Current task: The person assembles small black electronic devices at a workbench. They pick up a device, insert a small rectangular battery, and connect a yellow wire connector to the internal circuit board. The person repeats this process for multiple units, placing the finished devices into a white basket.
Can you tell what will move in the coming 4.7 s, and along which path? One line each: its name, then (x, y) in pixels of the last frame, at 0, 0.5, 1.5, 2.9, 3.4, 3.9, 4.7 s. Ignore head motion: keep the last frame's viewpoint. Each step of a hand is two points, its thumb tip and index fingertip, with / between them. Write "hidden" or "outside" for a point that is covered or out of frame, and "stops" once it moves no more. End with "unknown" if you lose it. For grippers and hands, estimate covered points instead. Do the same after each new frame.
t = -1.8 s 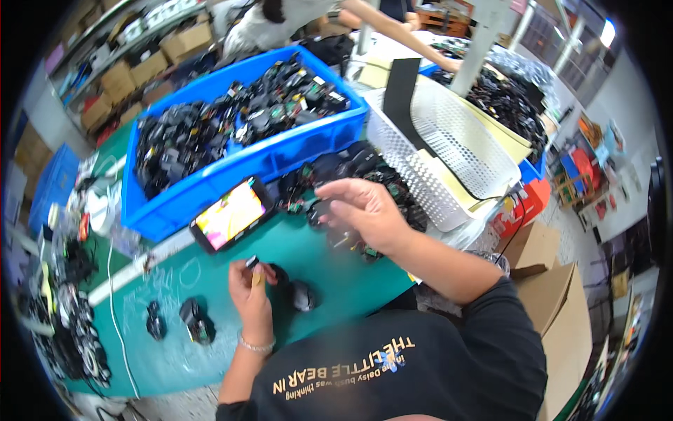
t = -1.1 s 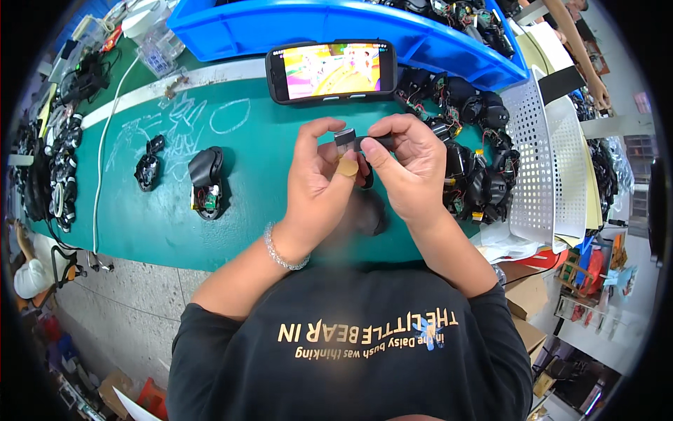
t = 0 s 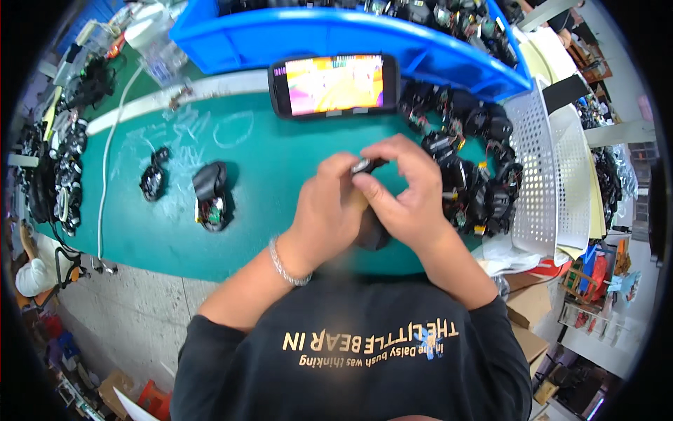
black computer mouse with open shell: (371, 229) (371, 229) (371, 229) (371, 229) (371, 229) (364, 209) (342, 158)
small silver battery with yellow tape and wires: (362, 165) (368, 161) (360, 160) (356, 214) (363, 184) (381, 155) (403, 146)
small black foam pad: (374, 164) (378, 165) (372, 164) (351, 217) (362, 188) hidden hidden
left hand: (357, 187)/(354, 161) (354, 175)/(354, 159) (356, 166)/(354, 163) (339, 210)/(352, 217) (362, 190)/(354, 185) (362, 201)/(359, 171) (339, 166)/(347, 146)
right hand: (358, 179)/(368, 157) (359, 174)/(375, 166) (367, 171)/(370, 164) (368, 216)/(377, 204) (358, 197)/(368, 185) (390, 153)/(379, 150) (392, 146)/(394, 135)

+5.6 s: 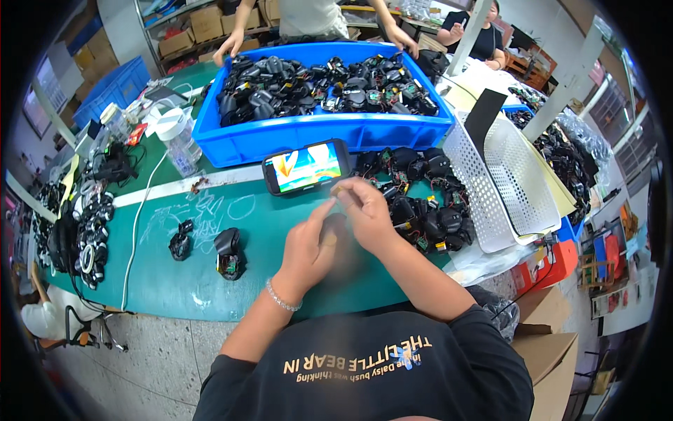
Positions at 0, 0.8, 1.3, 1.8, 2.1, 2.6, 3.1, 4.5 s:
black computer mouse with open shell: (334, 232) (334, 235) (330, 236) (325, 230) (322, 226) (329, 231) (333, 237) (319, 233)
small silver battery with yellow tape and wires: (343, 191) (340, 210) (342, 206) (338, 208) (336, 211) (334, 216) (332, 213) (322, 219)
left hand: (327, 231)/(334, 203) (331, 235)/(337, 204) (330, 230)/(321, 195) (325, 224)/(317, 198) (322, 228)/(319, 204) (324, 227)/(320, 214) (326, 225)/(322, 216) (316, 227)/(313, 221)
right hand: (339, 193)/(336, 192) (326, 219)/(328, 210) (335, 210)/(340, 204) (334, 213)/(341, 204) (334, 217)/(338, 208) (333, 220)/(336, 213) (332, 220)/(335, 214) (326, 223)/(328, 219)

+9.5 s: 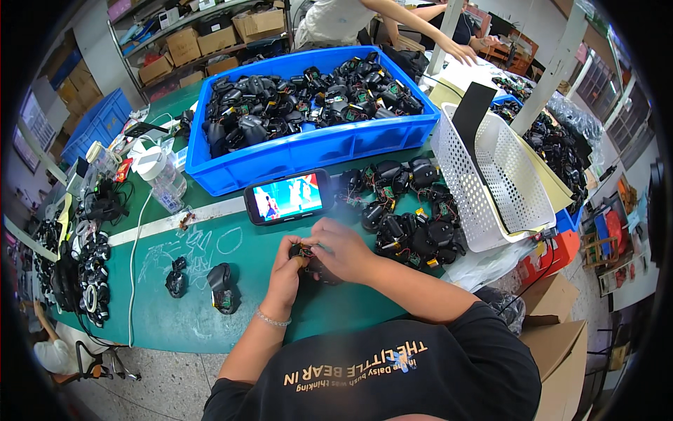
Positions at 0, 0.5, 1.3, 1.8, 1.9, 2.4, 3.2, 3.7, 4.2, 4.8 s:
left hand: (304, 259)/(304, 241) (305, 259)/(303, 241) (304, 261)/(304, 242) (305, 259)/(303, 241) (305, 258)/(303, 240) (308, 259)/(306, 242) (315, 257)/(308, 241) (316, 257)/(309, 241) (314, 258)/(309, 242) (319, 255)/(312, 241)
right hand: (316, 248)/(307, 242) (316, 248)/(308, 242) (316, 250)/(308, 243) (314, 249)/(308, 242) (314, 249)/(308, 242) (311, 246)/(319, 248) (314, 242)/(325, 252) (315, 242)/(323, 253) (313, 243)/(324, 254) (319, 244)/(325, 249)

